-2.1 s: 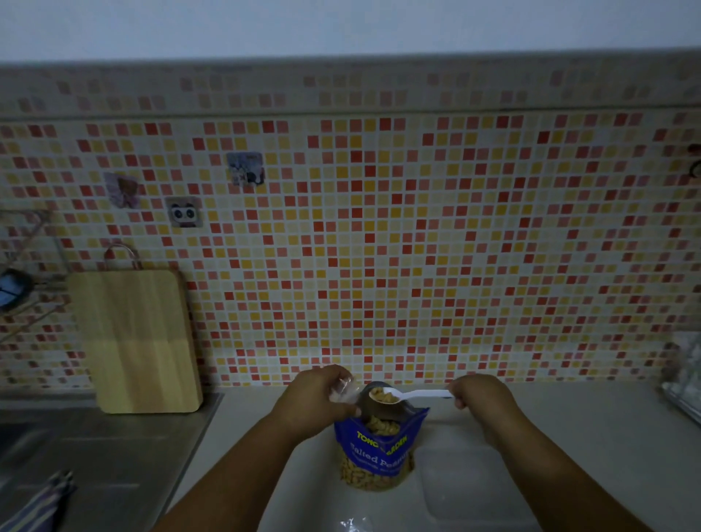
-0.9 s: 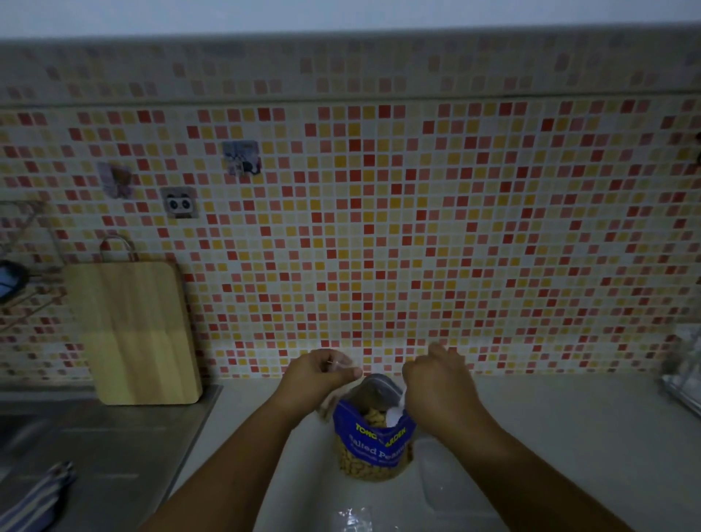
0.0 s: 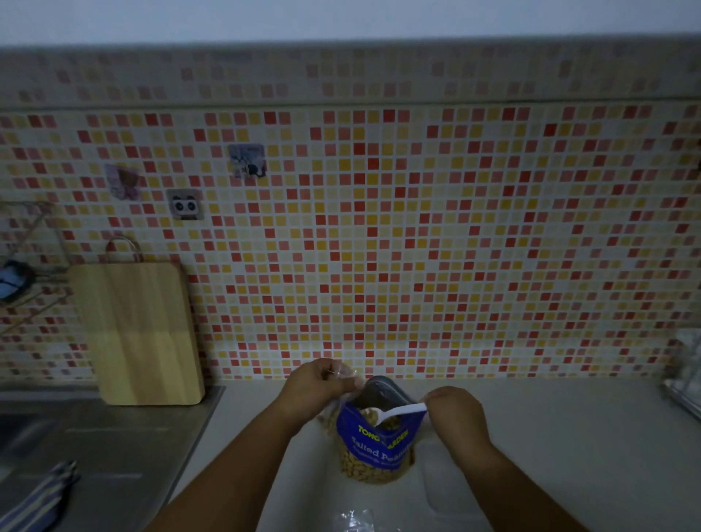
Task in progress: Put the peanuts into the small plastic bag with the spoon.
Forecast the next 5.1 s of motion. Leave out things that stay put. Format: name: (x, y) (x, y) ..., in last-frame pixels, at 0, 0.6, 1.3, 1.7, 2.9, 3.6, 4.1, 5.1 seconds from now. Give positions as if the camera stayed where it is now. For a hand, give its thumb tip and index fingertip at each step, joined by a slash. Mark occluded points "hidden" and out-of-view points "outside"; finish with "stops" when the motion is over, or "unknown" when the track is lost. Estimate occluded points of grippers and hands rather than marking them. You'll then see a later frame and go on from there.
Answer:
white plastic spoon: (394, 412) (420, 382) (394, 374) (399, 333) (411, 409) (411, 409) (411, 409) hidden
small clear zip bag: (335, 399) (367, 386) (393, 387) (357, 378) outside outside outside outside
small clear zip bag: hidden hidden hidden hidden hidden outside (371, 521) (376, 428)
left hand: (360, 380)/(353, 373) (375, 404)/(369, 367) (400, 397)/(391, 380) (370, 359)/(365, 350) (368, 502)/(370, 502) (329, 523)/(337, 525) (358, 486)/(364, 478) (403, 454)/(397, 394)
right hand: (432, 400)/(426, 405) (464, 373)/(460, 380) (414, 343)/(409, 348) (429, 322)/(424, 326) (405, 528)/outside outside (376, 486)/(370, 483) (390, 423)/(388, 409)

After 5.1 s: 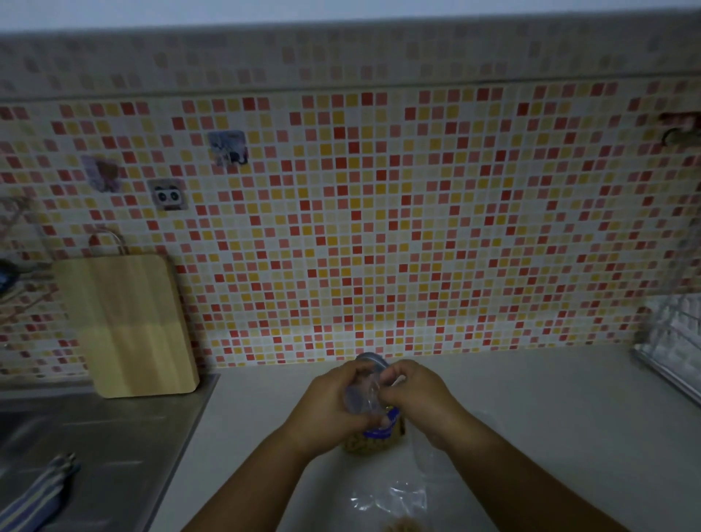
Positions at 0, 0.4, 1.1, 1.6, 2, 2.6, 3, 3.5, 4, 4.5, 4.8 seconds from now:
white plastic spoon: hidden hidden hidden (380, 391) (370, 390) (371, 395) (381, 385) (395, 377) (407, 360) (398, 355) (374, 332)
small clear zip bag: (365, 397) (356, 394) (348, 386) (345, 374) (342, 383) (345, 383) (341, 384) (334, 364) (355, 365) (373, 366) (362, 347)
left hand: (390, 419)/(384, 364) (380, 406)/(371, 374) (366, 400)/(363, 372) (359, 382)/(356, 363) (361, 390)/(355, 372) (370, 393)/(360, 371) (363, 386)/(359, 373) (347, 373)/(339, 345) (365, 380)/(360, 341) (385, 377)/(380, 349) (379, 348)/(370, 335)
right hand: (378, 393)/(376, 380) (372, 390)/(375, 372) (392, 368)/(390, 358) (397, 378)/(399, 367) (374, 383)/(376, 375) (376, 388)/(385, 379) (397, 374)/(400, 379) (431, 379)/(429, 376) (447, 357)/(440, 350) (419, 344)/(418, 340) (388, 318)/(372, 312)

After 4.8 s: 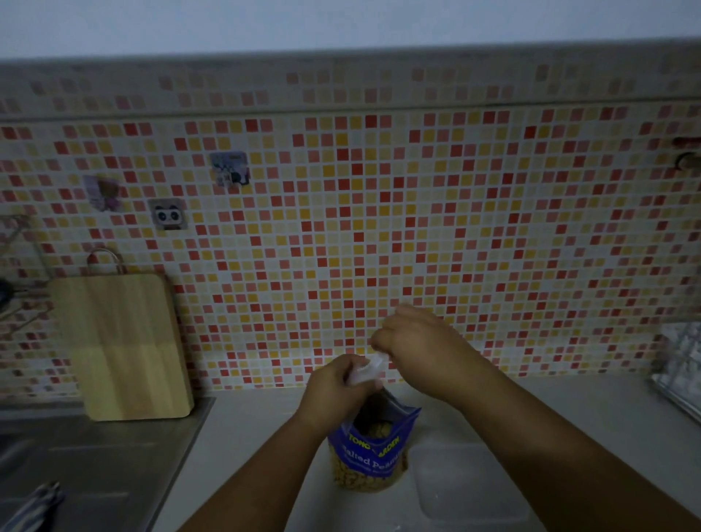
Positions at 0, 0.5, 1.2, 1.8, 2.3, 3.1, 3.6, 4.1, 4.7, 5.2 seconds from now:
white plastic spoon: (375, 364) (389, 420) (385, 416) (410, 381) (399, 379) (386, 328) (386, 428) (400, 420) stops
small clear zip bag: (363, 378) (332, 387) (322, 401) (346, 390) (373, 391) (354, 387) (334, 387) (357, 496) (385, 531) outside
small clear zip bag: hidden hidden hidden hidden hidden hidden hidden outside outside (324, 526)
left hand: (380, 380)/(371, 364) (345, 363)/(348, 354) (344, 378)/(342, 371) (363, 405)/(354, 368) (385, 406)/(378, 373) (369, 369)/(363, 356) (348, 359)/(342, 346) (363, 452)/(365, 438) outside/(346, 515) (301, 513)/(304, 499)
right hand: (390, 349)/(373, 343) (399, 403)/(399, 389) (412, 408)/(421, 412) (451, 383)/(451, 375) (428, 369)/(429, 367) (406, 316)/(399, 313) (390, 404)/(392, 394) (365, 477)/(368, 474) (401, 506)/(399, 516) outside

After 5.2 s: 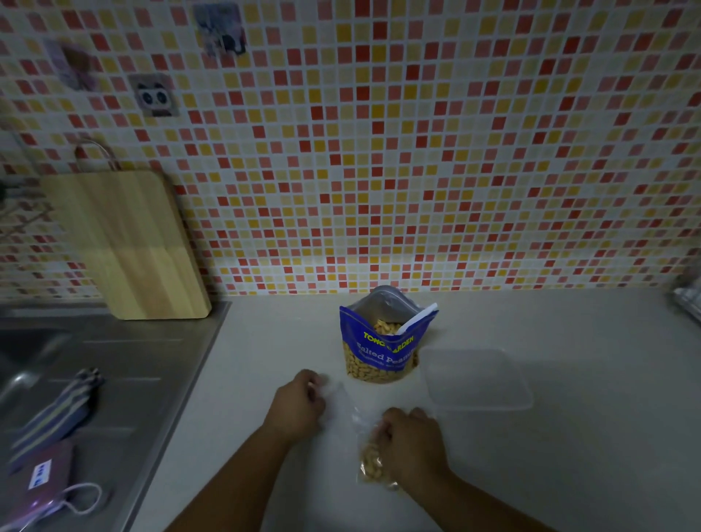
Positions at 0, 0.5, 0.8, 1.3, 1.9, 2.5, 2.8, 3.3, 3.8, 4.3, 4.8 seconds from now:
white plastic spoon: (416, 319) (416, 319) (416, 319) (416, 319) (406, 320) (397, 322) (385, 316) (391, 326) (410, 311) (423, 297) (405, 293)
small clear zip bag: (341, 408) (354, 411) (370, 384) (377, 349) (366, 327) (359, 306) (358, 304) (357, 306) (346, 295) (377, 298) (387, 303)
left hand: (319, 398)/(321, 387) (343, 397)/(351, 384) (366, 371)/(370, 369) (386, 357)/(369, 349) (390, 345)/(390, 310) (382, 324)/(377, 301) (377, 322)/(372, 303) (377, 323)/(370, 301) (367, 310)/(357, 282) (387, 316)/(380, 287) (397, 316)/(391, 292)
right hand: (376, 451)/(385, 450) (363, 402)/(365, 392) (384, 362)/(380, 367) (388, 342)/(378, 340) (399, 300)/(393, 300) (414, 305)/(409, 286) (390, 312)/(385, 296) (385, 324)/(403, 313) (453, 305)/(450, 310) (466, 298)/(466, 293) (436, 277)/(429, 280)

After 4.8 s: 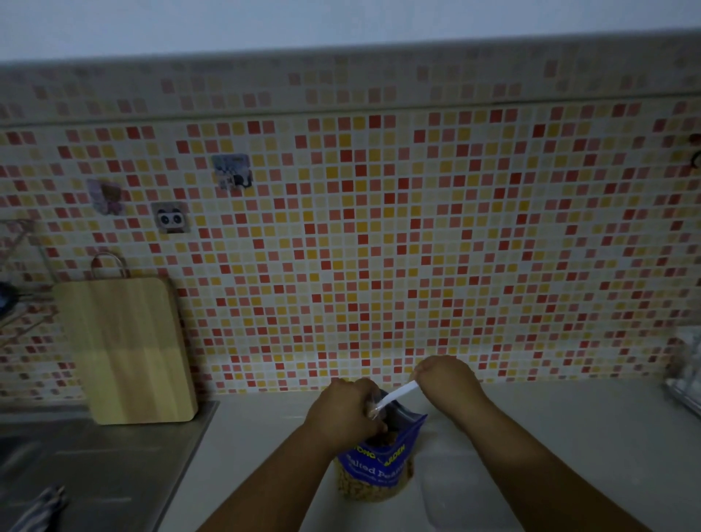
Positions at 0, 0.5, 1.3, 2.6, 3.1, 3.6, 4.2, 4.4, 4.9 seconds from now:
white plastic spoon: (394, 395) (396, 342) (385, 428) (368, 373) (393, 429) hidden hidden hidden hidden
small clear zip bag: (373, 410) (342, 393) (335, 411) (364, 387) (337, 399) (368, 397) (362, 407) (361, 425) (365, 439)
left hand: (386, 422)/(380, 395) (357, 368)/(352, 357) (351, 387)/(350, 382) (385, 380)/(379, 373) (352, 371)/(347, 361) (363, 366)/(373, 364) (346, 369)/(352, 378) (350, 374)/(360, 383) (357, 384)/(367, 392)
right hand: (423, 378)/(417, 380) (433, 332)/(420, 330) (415, 409)/(411, 411) (378, 357)/(375, 358) (394, 475)/(412, 445) (377, 372)/(367, 372) (383, 366)/(380, 382) (366, 376)/(366, 382) (369, 381)/(371, 397)

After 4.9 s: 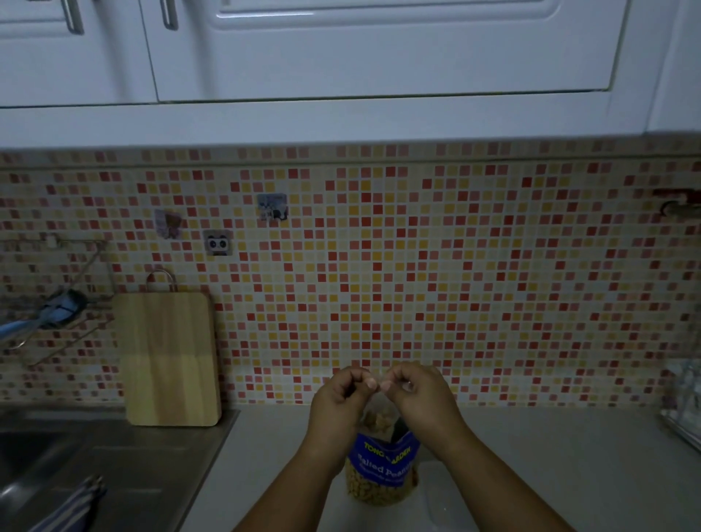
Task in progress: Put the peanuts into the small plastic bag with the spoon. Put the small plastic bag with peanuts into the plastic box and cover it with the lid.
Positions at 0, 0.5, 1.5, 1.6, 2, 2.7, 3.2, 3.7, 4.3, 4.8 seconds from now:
small clear zip bag: hidden outside outside outside (364, 531) (353, 498) outside outside outside outside
small clear zip bag: (379, 412) (360, 451) outside outside outside stops
left hand: (372, 379)/(380, 385) (345, 416)/(351, 425) outside outside (348, 519)/(351, 526) (337, 468)/(342, 472) (335, 527)/outside outside outside (380, 514)/(388, 521)
right hand: (381, 378)/(383, 388) (379, 422)/(378, 439) (373, 528)/(367, 522) (374, 526)/(367, 517) (373, 521)/(361, 520) (371, 472)/(360, 478) (383, 530)/outside outside (392, 519)/(385, 524) (389, 503)/(383, 509)

